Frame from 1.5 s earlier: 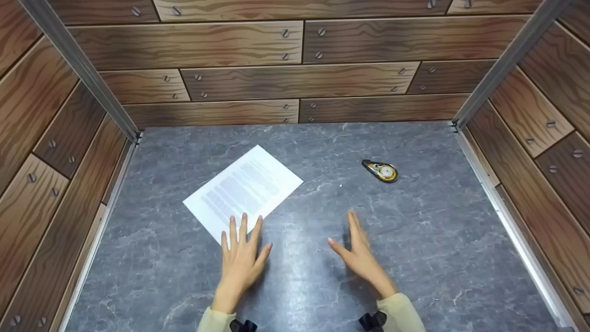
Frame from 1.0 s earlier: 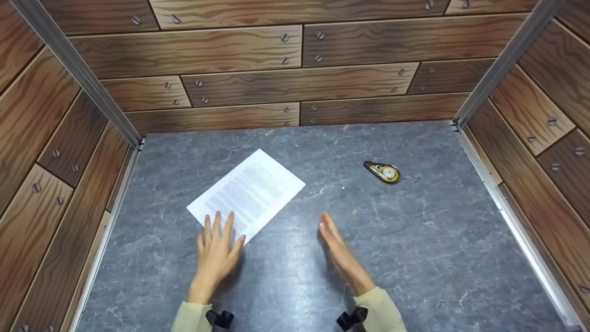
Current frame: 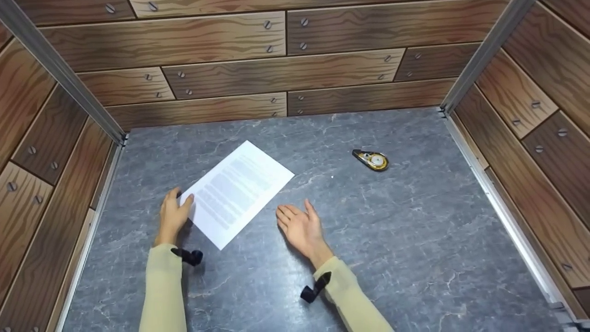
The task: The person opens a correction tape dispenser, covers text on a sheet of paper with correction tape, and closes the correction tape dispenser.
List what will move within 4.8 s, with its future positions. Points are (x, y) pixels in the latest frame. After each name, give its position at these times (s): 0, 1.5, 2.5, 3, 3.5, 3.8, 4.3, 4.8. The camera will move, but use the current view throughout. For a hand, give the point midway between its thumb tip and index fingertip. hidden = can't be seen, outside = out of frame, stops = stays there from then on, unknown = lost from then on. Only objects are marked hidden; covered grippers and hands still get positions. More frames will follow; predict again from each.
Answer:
printed white paper sheet: (236, 193) (239, 195) (237, 196) (243, 200) (261, 200) (273, 199) (294, 206) (297, 214)
left hand: (196, 195) (207, 208) (207, 218) (216, 224) (234, 228) (245, 229) (271, 241) (276, 248)
right hand: (304, 205) (298, 200) (297, 205) (298, 201) (305, 202) (317, 203) (338, 205) (340, 216)

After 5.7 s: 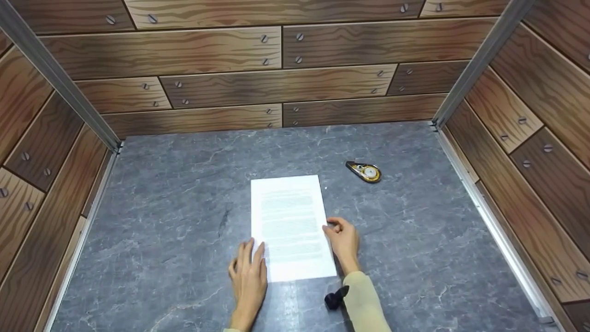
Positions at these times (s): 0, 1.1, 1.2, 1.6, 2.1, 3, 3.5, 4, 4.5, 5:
black and yellow correction tape dispenser: (367, 172) (367, 172) (367, 172) (367, 172) (367, 172) (361, 181) (359, 186) (361, 185) (358, 182) (350, 192)
small black dispenser cap: (349, 164) (349, 164) (349, 164) (349, 164) (349, 164) (349, 171) (348, 177) (348, 174) (342, 169) (333, 177)
right hand: (333, 225) (354, 202) (360, 195) (372, 176) (370, 176) (368, 185) (367, 191) (368, 189) (363, 186) (355, 196)

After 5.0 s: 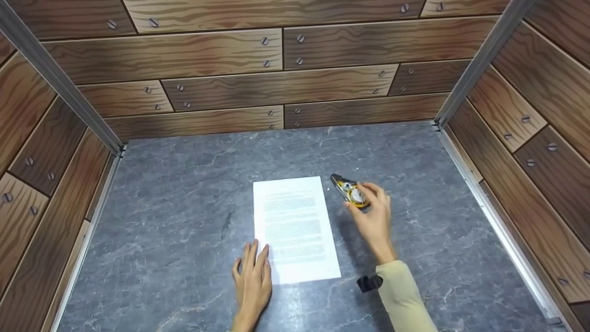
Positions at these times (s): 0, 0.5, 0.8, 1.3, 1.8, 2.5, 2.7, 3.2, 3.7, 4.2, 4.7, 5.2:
black and yellow correction tape dispenser: (353, 193) (334, 209) (318, 226) (305, 250) (303, 254) (302, 255) (303, 254) (310, 251) (316, 249) stops
small black dispenser cap: (336, 178) (314, 195) (297, 214) (281, 237) (280, 242) (270, 240) (263, 239) (252, 240) (223, 221) (219, 223) (215, 225) (212, 227)
left hand: (277, 254) (274, 235) (282, 229) (289, 234) (287, 240) (278, 239) (270, 240) (260, 239) (236, 221) (227, 226) (229, 224) (233, 215)
right hand: (358, 197) (340, 214) (325, 231) (310, 253) (308, 258) (307, 259) (309, 258) (315, 255) (321, 253) stops

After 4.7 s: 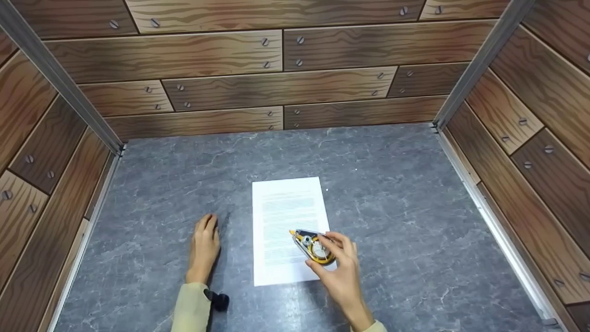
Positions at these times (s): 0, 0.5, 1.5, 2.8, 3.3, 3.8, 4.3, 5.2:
black and yellow correction tape dispenser: (314, 246) (315, 244) (310, 248) (313, 248) (322, 248) (322, 244) (325, 231) (318, 229)
left hand: (228, 224) (232, 214) (300, 244) (306, 250) (311, 255) (292, 249) (279, 258) (290, 258)
right hand: (320, 251) (321, 249) (321, 249) (328, 245) (333, 245) (334, 240) (338, 228) (332, 222)

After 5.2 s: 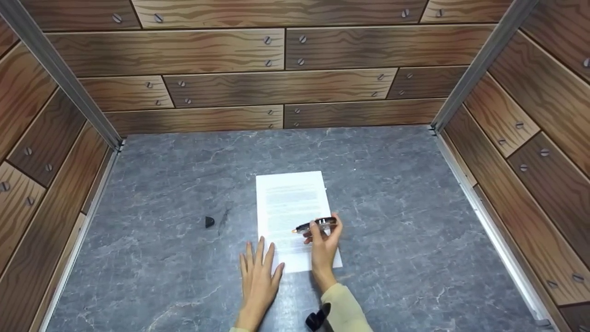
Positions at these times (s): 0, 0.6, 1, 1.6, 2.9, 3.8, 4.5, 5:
black and yellow correction tape dispenser: (316, 227) (300, 219) (290, 217) (290, 220) (305, 223) (310, 224) (307, 229) (302, 229)
left hand: (288, 255) (288, 256) (287, 223) (299, 219) (302, 229) (296, 261) stops
right hand: (330, 220) (311, 226) (308, 232) (301, 224) (311, 217) (319, 219) (316, 223) (311, 223)

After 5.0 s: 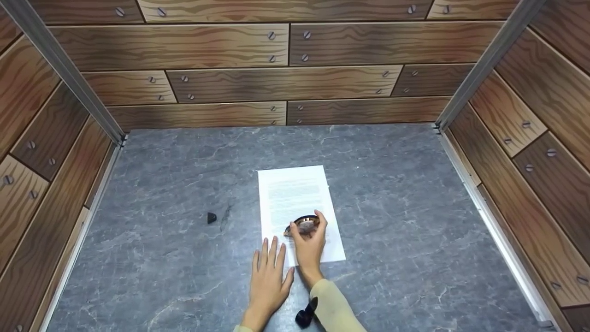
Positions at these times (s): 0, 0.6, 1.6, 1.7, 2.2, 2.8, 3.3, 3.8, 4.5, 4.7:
black and yellow correction tape dispenser: (304, 226) (303, 227) (302, 226) (303, 226) (302, 225) (306, 224) (311, 224) (312, 225) (323, 220) (322, 225)
right hand: (313, 220) (311, 221) (309, 221) (310, 221) (309, 221) (313, 219) (317, 219) (318, 220) (334, 215) (333, 219)

